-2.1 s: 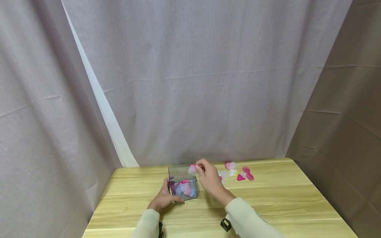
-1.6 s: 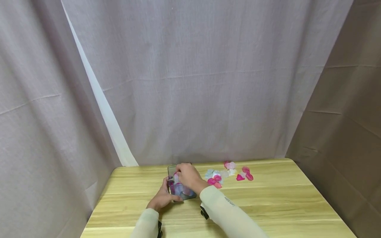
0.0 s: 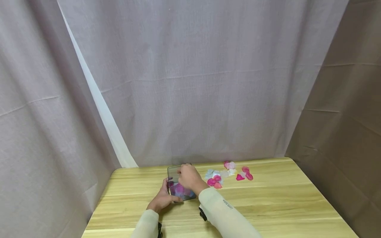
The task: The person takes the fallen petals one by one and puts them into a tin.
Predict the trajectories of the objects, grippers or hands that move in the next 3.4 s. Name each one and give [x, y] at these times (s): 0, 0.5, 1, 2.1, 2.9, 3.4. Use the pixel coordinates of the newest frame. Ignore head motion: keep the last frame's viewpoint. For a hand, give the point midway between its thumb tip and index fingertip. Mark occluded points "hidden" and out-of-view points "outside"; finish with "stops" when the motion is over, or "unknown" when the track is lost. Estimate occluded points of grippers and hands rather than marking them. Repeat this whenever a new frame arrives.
right hand: [186, 174] [185, 168] [198, 193] [224, 183] [227, 178] [224, 177]

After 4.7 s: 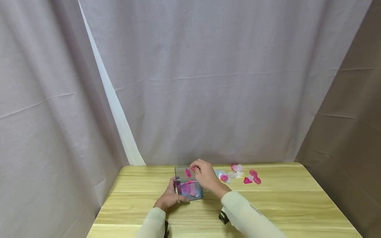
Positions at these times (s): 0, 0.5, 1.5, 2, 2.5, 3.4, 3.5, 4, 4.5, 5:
magenta and coral petal cluster: [189, 172] [191, 174] [200, 179] [206, 179] [206, 177] [188, 171] [186, 173] stops
right hand: [198, 167] [200, 170] [211, 177] [212, 177] [212, 173] [192, 171] [191, 172] stops

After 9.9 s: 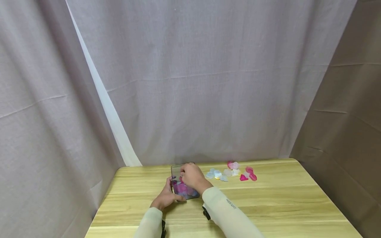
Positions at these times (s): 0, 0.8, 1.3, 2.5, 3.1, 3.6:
light blue petal: [217, 171] [217, 171] [217, 171] [216, 172] [215, 165] [208, 166]
right hand: [187, 173] [186, 167] [198, 187] [226, 175] [223, 165] [215, 166]

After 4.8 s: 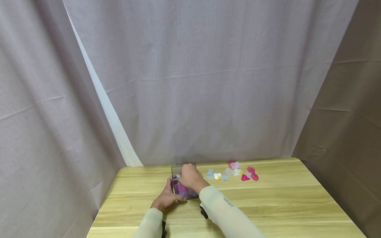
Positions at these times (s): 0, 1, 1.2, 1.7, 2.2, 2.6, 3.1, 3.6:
light blue petal: [178, 177] [179, 179] [181, 179] [187, 181] stops
right hand: [191, 178] [189, 177] [185, 168] [200, 182] [219, 176] [220, 172] [222, 172] [222, 166]

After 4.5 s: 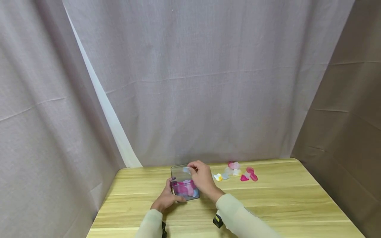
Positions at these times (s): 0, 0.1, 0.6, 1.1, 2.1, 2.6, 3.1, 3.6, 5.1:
light blue petal: [186, 170] [181, 170] [179, 177] [179, 177] [181, 184] [181, 184] [181, 184] [181, 184] hidden
light blue petal: [225, 177] [225, 177] [225, 177] [225, 177] [225, 177] [225, 177] [225, 177] hidden [217, 169]
right hand: [195, 167] [190, 167] [187, 173] [187, 173] [187, 172] [190, 171] [212, 193] [228, 182] [223, 169]

